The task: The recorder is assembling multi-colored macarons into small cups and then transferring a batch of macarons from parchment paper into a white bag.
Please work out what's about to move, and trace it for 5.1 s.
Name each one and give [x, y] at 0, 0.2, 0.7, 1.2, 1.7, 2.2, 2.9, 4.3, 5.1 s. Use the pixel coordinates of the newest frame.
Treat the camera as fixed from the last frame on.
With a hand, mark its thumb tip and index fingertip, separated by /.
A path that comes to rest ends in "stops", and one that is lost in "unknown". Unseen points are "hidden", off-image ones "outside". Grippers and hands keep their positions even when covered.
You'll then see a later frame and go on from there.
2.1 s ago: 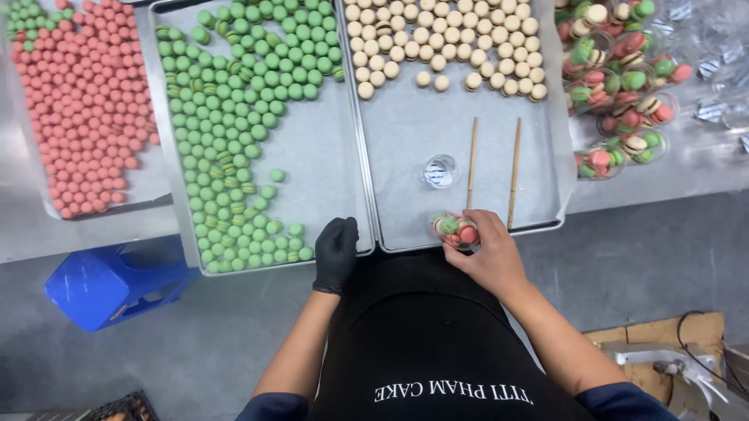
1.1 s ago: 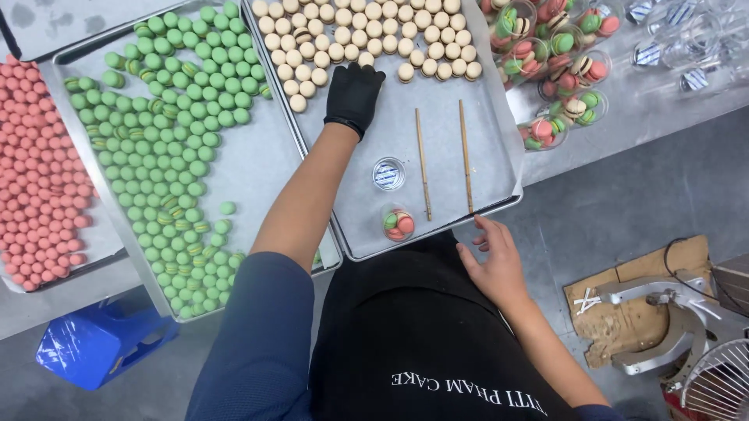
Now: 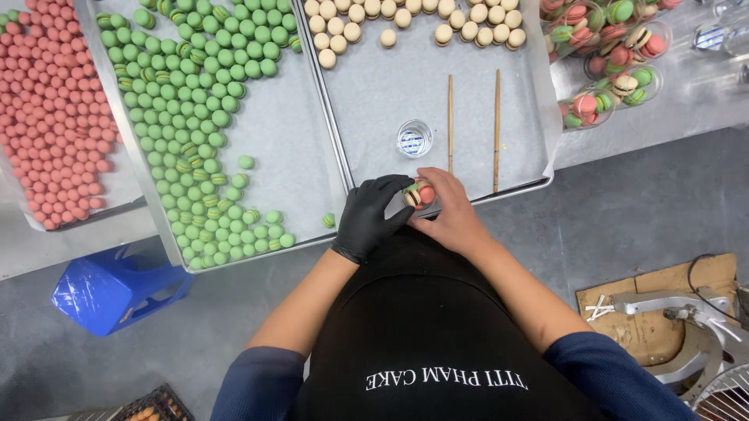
clear cup filled with macarons: [421, 195] [420, 203] [622, 139] [620, 120] [619, 135] [617, 137] [629, 158] [641, 158] [621, 56]
beige macaron: [412, 198] [416, 204] [637, 131] [643, 112] [657, 127] [655, 129] [662, 150] [668, 146] [432, 201]
left hand: [411, 211]/[409, 181] [409, 214]/[406, 185] [412, 215]/[419, 197] [460, 209]/[470, 196] [601, 191]/[618, 175] [637, 184]/[639, 167] [659, 149]/[642, 118] [667, 155]/[648, 148] [437, 202]/[423, 203]
right hand: [407, 219]/[422, 169] [417, 223]/[424, 183] [597, 137]/[650, 123] [609, 123]/[658, 104] [623, 144]/[663, 112] [625, 151]/[654, 114] [641, 175]/[651, 130] [644, 177]/[663, 130] [601, 77]/[645, 26]

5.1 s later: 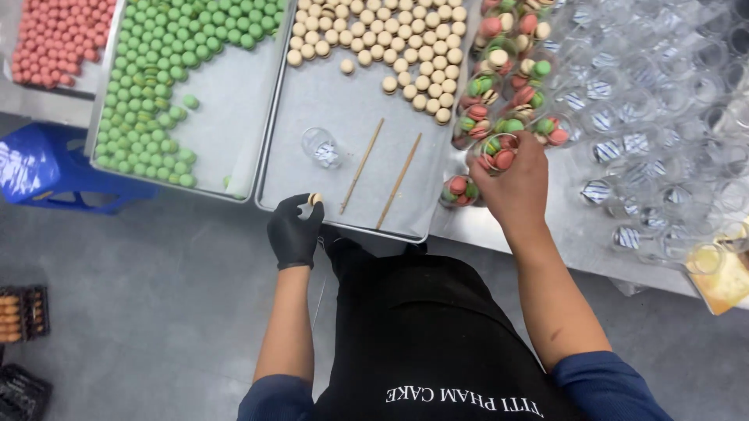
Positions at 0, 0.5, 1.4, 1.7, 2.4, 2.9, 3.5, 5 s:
clear cup filled with macarons: [497, 153] [479, 158] [484, 153] [484, 153] [484, 153] [484, 153] hidden hidden
clear plastic cup with sachet: [322, 147] [322, 147] [322, 147] [322, 147] [283, 174] [224, 192] [132, 194] [162, 176]
beige macaron: [315, 199] [313, 156] [324, 149] [328, 147] [284, 170] [230, 185] [141, 195] [163, 167]
pair of wooden chopsticks: [380, 173] [380, 173] [380, 173] [380, 173] [377, 173] [332, 148] [193, 160] [102, 182]
green macaron: hidden hidden hidden hidden hidden hidden [194, 167] [92, 171]
left hand: [319, 202]/[308, 197] [315, 161]/[304, 152] [332, 146]/[338, 140] [304, 154]/[311, 106] [309, 180]/[281, 142] [254, 198]/[225, 161] [165, 200]/[132, 174] [184, 180]/[154, 148]
right hand: [470, 159]/[510, 135] [456, 163]/[499, 150] [381, 205]/[385, 193] [398, 197]/[370, 166] [375, 199]/[368, 193] [348, 160]/[346, 151] [218, 156]/[226, 166] [150, 182]/[153, 182]

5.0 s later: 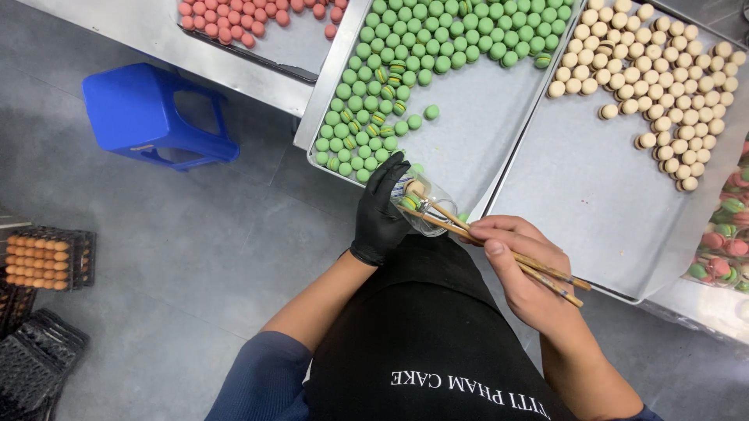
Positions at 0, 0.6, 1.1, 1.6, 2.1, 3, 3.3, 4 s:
clear plastic cup with sachet: [424, 205] [362, 196] [240, 165] [181, 151] [180, 136] [178, 103] [191, 108] [359, 146]
beige macaron: [414, 189] [362, 184] [256, 164] [208, 158] [210, 147] [219, 122] [263, 135] [371, 167]
pair of wooden chopsticks: [494, 249] [524, 183] [321, 28] [342, 21] [341, 23] [280, 79] [234, 108] [442, 241]
green macaron: [410, 202] [344, 194] [227, 168] [171, 154] [170, 139] [170, 116] [183, 115] [348, 152]
pink macaron: hidden [319, 35] [319, 35] [319, 35] [321, 31] [191, 86] [155, 85] [360, 141]
left hand: [419, 205]/[406, 164] [380, 195]/[342, 160] [273, 178]/[236, 142] [217, 167]/[191, 138] [219, 156]/[191, 124] [228, 135]/[193, 97] [235, 144]/[209, 99] [368, 187]/[373, 136]
right hand: [489, 240]/[473, 233] [540, 170]/[517, 175] [318, 19]/[325, 30] [339, 12]/[351, 20] [340, 15]/[350, 23] [319, 64]/[306, 74] [273, 116]/[268, 120] [466, 280]/[450, 257]

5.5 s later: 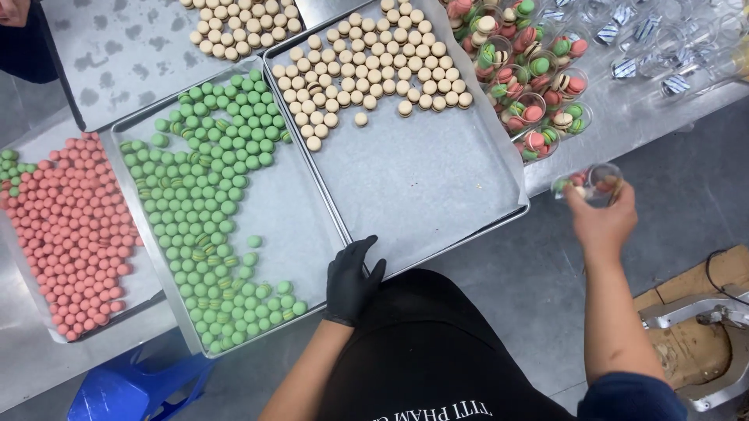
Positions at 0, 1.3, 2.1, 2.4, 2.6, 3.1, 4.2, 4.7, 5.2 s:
clear plastic cup with sachet: [591, 186] [592, 150] stops
pair of wooden chopsticks: hidden [522, 216] [497, 216] [576, 221] [442, 253] [293, 258] [305, 268] stops
green macaron: [562, 187] [566, 157] [566, 157] [566, 157] [566, 157] [566, 157] hidden hidden hidden
pink macaron: [577, 181] [579, 150] [579, 150] [579, 150] [579, 150] [579, 150] hidden hidden hidden
parchment sheet with beige macarons: [392, 134] [387, 145] [372, 151] [373, 153] [395, 151] [398, 152] [398, 164] stops
left hand: [384, 264]/[375, 237] [360, 276]/[365, 272] [350, 256]/[354, 250] [357, 247]/[339, 223] [371, 247]/[344, 222] [357, 265]/[344, 257] [323, 193]/[308, 184] [318, 183]/[310, 174] [291, 135]/[279, 128]
right hand: [568, 186]/[602, 183] [488, 195]/[491, 190] [490, 210]/[493, 210] [578, 203]/[561, 212] [448, 264]/[435, 260] [301, 307]/[300, 300] [413, 32]/[420, 28] [412, 37]/[420, 20] [406, 55]/[412, 47]

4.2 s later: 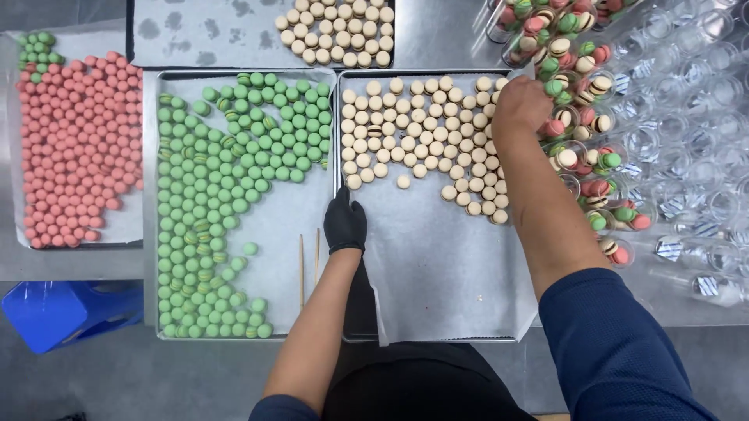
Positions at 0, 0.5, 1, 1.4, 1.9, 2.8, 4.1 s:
left hand: [354, 203]/[344, 187] [356, 197]/[352, 184] [350, 133]/[341, 118] [350, 99]/[342, 89] [350, 72]/[342, 86] [354, 89]/[355, 83] [353, 117]/[358, 111]
right hand: [517, 90]/[525, 89] [513, 94]/[529, 82] [498, 111]/[508, 105] [492, 98]/[507, 81] [482, 92]/[499, 81] [498, 108]/[503, 102] [504, 123]/[504, 105]

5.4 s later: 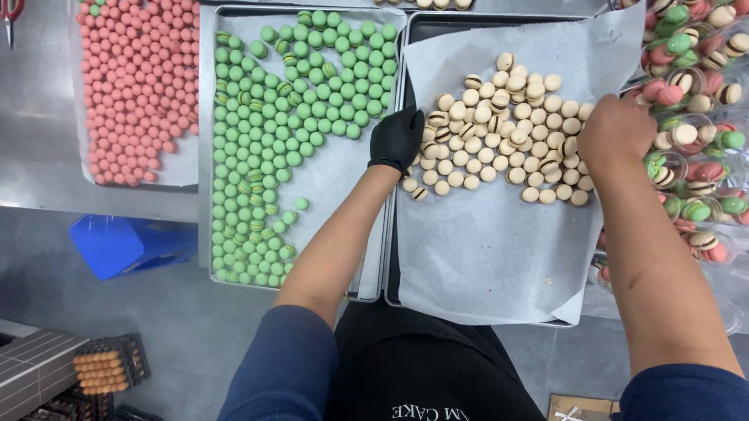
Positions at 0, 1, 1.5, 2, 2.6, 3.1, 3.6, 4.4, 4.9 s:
pair of wooden chopsticks: hidden [352, 216] [352, 216] [347, 230] [333, 223] [325, 237] stops
parchment sheet with beige macarons: [503, 175] [491, 173] [464, 176] [466, 193] [466, 193] [481, 191] [478, 182] [480, 172] [508, 178]
beige macaron with dark filling: hidden hidden [503, 198] [503, 198] [425, 290] [501, 258] [501, 258] hidden hidden
left hand: [421, 114]/[415, 118] [405, 192]/[397, 172] [395, 211]/[397, 184] [347, 255]/[332, 249] [329, 246]/[321, 249] [405, 269]/[396, 260] [413, 278]/[399, 275] [448, 246]/[445, 238] [472, 272]/[482, 259]
right hand: [601, 130]/[610, 117] [589, 141]/[596, 134] [520, 144]/[523, 137] [351, 274]/[356, 273] [389, 288]/[396, 284] [515, 276]/[534, 271] [555, 291]/[559, 284] [489, 255]/[485, 241] [465, 218]/[478, 216]

